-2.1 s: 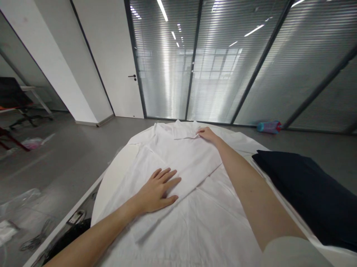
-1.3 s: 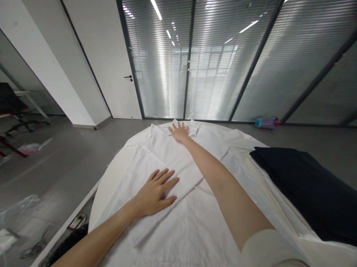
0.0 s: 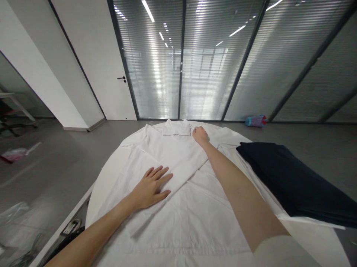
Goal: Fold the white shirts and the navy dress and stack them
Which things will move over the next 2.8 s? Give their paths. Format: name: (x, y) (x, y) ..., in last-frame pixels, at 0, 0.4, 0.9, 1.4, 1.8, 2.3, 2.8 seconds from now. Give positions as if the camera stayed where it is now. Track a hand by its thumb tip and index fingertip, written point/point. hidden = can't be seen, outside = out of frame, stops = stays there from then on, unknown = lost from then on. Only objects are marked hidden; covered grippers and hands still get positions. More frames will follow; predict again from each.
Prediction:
white long-sleeved shirt: (176, 179) (176, 180) (176, 180) (177, 179) (177, 179) (176, 181) (180, 187)
left hand: (168, 192)/(173, 175) (168, 192)/(173, 175) (169, 192)/(174, 175) (169, 192)/(173, 175) (168, 192)/(173, 175) (169, 200)/(174, 176) (237, 240)/(231, 217)
right hand: (196, 129)/(194, 131) (193, 133)/(192, 133) (188, 136)/(187, 134) (192, 131)/(193, 126) (192, 131)/(193, 129) (196, 148)/(196, 147) (199, 131)/(199, 137)

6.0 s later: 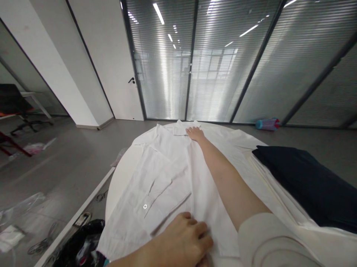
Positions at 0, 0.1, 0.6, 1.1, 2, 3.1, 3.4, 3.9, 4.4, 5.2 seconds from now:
white long-sleeved shirt: (174, 185) (175, 186) (173, 186) (180, 194) (185, 213) (191, 183) (196, 182) (200, 183) (198, 184) (203, 184)
left hand: (209, 264)/(201, 251) (216, 259)/(202, 246) outside/(260, 241) (165, 189)/(164, 199) (130, 215)/(113, 188) (166, 128)/(163, 128) (177, 124)/(175, 125) (186, 132)/(186, 130) (185, 133)/(187, 130) (189, 137)/(191, 135)
right hand: (187, 130)/(189, 129) (187, 128)/(190, 126) (184, 134)/(189, 130) (159, 146)/(158, 146) (130, 207)/(110, 201) (194, 227)/(200, 231) (202, 240)/(204, 247) (216, 247)/(221, 255) (216, 249)/(227, 261) outside/(218, 263)

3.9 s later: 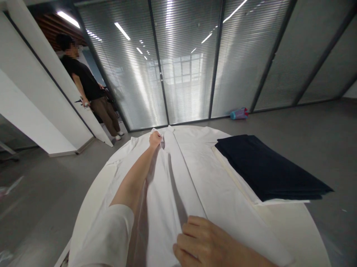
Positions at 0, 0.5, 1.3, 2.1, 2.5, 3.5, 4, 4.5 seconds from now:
white long-sleeved shirt: (168, 189) (168, 190) (170, 189) (168, 194) (169, 195) (163, 198) (163, 196) (164, 174)
left hand: (160, 139)/(160, 137) (159, 140)/(161, 137) (161, 144)/(164, 141) (168, 174)/(172, 170) (169, 230)/(176, 210) (134, 263)/(154, 256) outside/(160, 266) (145, 167)/(153, 177)
right hand: (178, 252)/(184, 258) (182, 253)/(192, 262) outside/(187, 266) (186, 239)/(179, 248) (215, 212)/(193, 206) (205, 233)/(199, 231) (203, 222)/(201, 224) (187, 171)/(188, 175)

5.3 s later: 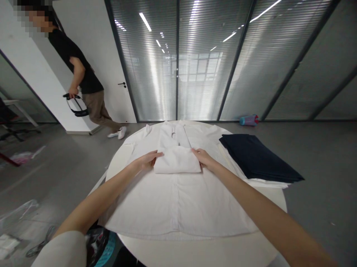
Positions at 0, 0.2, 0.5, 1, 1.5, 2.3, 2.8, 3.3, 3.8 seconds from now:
left hand: (165, 154)/(166, 153) (166, 154)/(166, 152) (166, 150)/(160, 147) (162, 166)/(156, 152) (173, 158)/(175, 152) (174, 161)/(173, 154) (160, 154)/(158, 148) (159, 152)/(161, 148) (173, 164)/(171, 154)
right hand: (192, 150)/(193, 154) (192, 148)/(192, 151) (189, 148)/(191, 150) (195, 161)/(196, 155) (181, 154)/(179, 150) (180, 175)/(178, 158) (188, 155)/(188, 151) (194, 151)/(195, 148) (179, 166)/(179, 155)

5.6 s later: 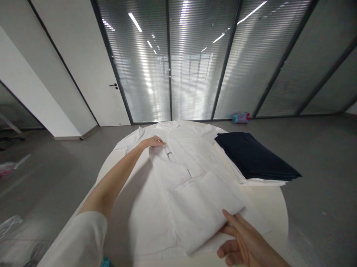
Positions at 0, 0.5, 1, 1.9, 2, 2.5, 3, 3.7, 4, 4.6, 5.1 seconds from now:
white long-sleeved shirt: (190, 189) (186, 174) (176, 186) (178, 188) (179, 189) (179, 192) (181, 170) (181, 169) (179, 169) (182, 171) (183, 172)
right hand: (218, 209)/(215, 212) (218, 179)/(216, 168) unknown

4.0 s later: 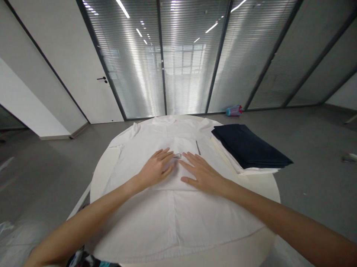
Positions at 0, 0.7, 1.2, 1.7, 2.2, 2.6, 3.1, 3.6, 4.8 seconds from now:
white long-sleeved shirt: (178, 163) (180, 165) (181, 166) (180, 162) (179, 170) (177, 175) (176, 175) (177, 174) (248, 143)
left hand: (173, 164)/(176, 155) (175, 163)/(173, 154) (187, 168)/(188, 161) (187, 175)/(194, 165) (175, 181)/(182, 172) (177, 194)/(182, 181) (166, 169)/(173, 161) (164, 167)/(160, 156) (241, 125)/(241, 124)
right hand: (181, 178)/(179, 160) (183, 140)/(181, 139) (183, 146)/(181, 139) (181, 137)/(178, 134) (199, 172)/(192, 167) (203, 183)/(196, 182) (182, 176)/(179, 163) (193, 170)/(192, 158) (269, 146)/(267, 140)

